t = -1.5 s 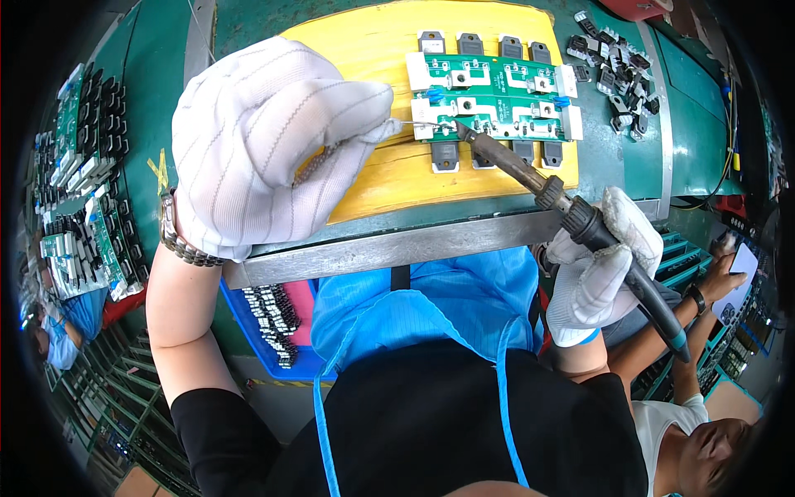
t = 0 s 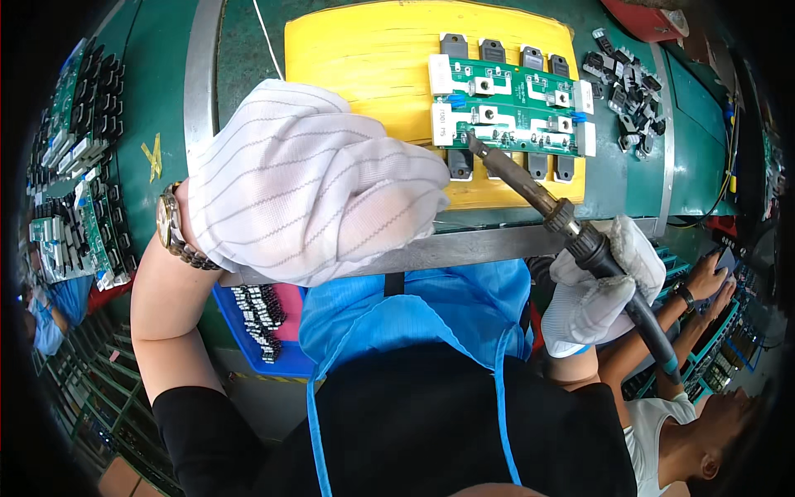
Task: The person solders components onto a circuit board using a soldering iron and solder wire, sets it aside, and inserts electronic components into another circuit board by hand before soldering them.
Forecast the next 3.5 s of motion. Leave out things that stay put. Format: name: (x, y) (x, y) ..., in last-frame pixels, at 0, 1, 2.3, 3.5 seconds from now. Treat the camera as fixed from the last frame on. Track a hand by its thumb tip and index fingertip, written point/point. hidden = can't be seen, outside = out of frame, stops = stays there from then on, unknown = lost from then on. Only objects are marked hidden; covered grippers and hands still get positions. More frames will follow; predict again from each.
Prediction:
thin silver solder wire: (270, 43) (434, 124) (441, 111) hidden
left hand: (381, 215)/(409, 192) (337, 122)/(399, 99) (336, 99)/(421, 66) (380, 30)/outside
right hand: (626, 292)/(590, 233) (633, 287)/(585, 254) (615, 290)/(585, 227) (621, 296)/(606, 233)

